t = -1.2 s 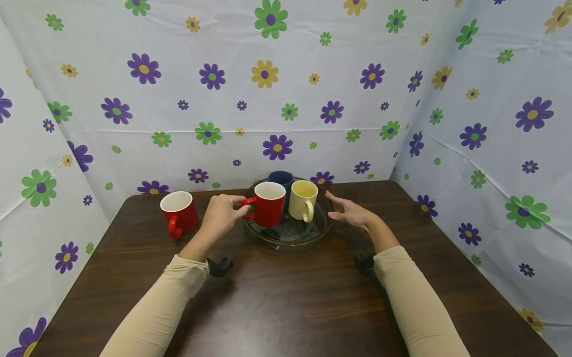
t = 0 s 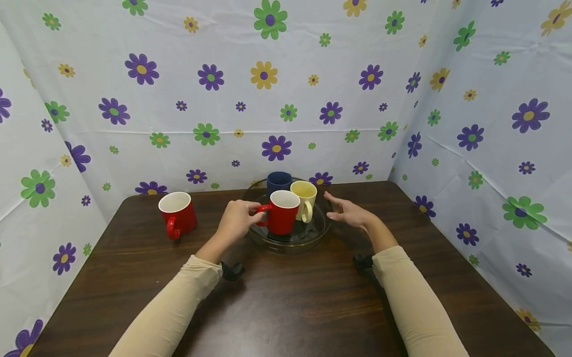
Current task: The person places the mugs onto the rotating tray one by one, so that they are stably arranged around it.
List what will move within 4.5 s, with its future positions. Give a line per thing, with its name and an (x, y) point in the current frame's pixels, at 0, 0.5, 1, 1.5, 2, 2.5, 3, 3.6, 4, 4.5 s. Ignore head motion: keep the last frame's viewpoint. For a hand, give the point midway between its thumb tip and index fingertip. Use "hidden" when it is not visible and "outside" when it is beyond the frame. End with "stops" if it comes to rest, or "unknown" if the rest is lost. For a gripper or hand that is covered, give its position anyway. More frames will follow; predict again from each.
red mug with white interior: (283, 212) (287, 216) (289, 217) (290, 217) (291, 218) (292, 218) (294, 218) stops
left hand: (263, 216) (270, 219) (271, 221) (272, 223) (272, 220) (273, 222) (263, 208) (241, 206) (241, 207) (243, 211)

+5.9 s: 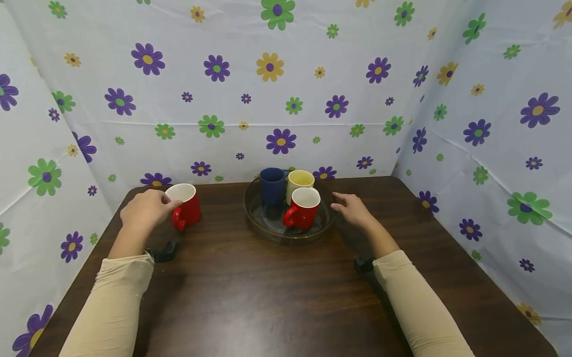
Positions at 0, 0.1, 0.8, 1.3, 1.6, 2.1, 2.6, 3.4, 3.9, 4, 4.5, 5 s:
left hand: (173, 208) (170, 213) (177, 223) stops

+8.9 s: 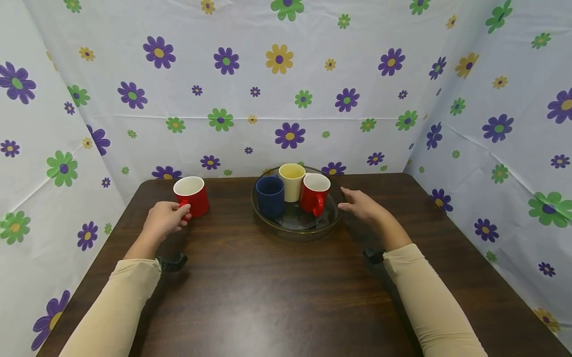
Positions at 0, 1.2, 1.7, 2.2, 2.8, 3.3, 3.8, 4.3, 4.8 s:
red mug with white interior: (192, 197) (192, 193) (196, 189) (204, 184) (215, 181) (227, 180) (242, 180) (250, 182) (254, 183)
left hand: (186, 211) (178, 206) (179, 201) (184, 196) (194, 194) (205, 192) (218, 190) (225, 191) (230, 191)

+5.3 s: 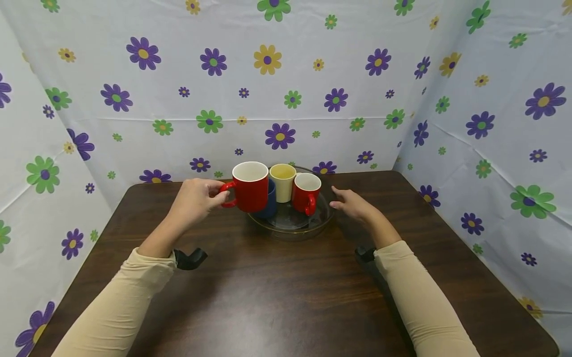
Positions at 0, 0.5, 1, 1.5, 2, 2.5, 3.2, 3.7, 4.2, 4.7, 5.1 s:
red mug with white interior: (251, 186) (255, 188) (259, 189) (263, 190) (270, 191) (275, 191) (284, 197) (290, 201) (293, 204) stops
left hand: (226, 196) (230, 197) (234, 197) (239, 197) (245, 195) (250, 196) (260, 200) (267, 205) (272, 208) stops

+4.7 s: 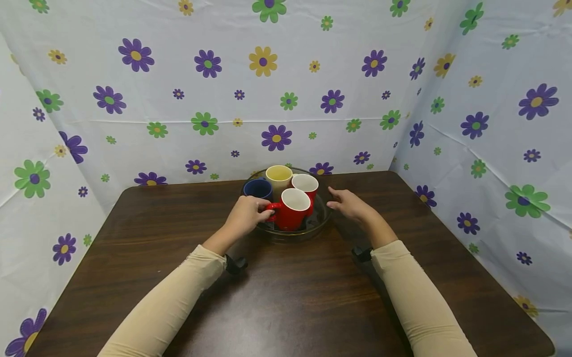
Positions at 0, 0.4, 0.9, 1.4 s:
left hand: (273, 213) (270, 212) (267, 213) (260, 211)

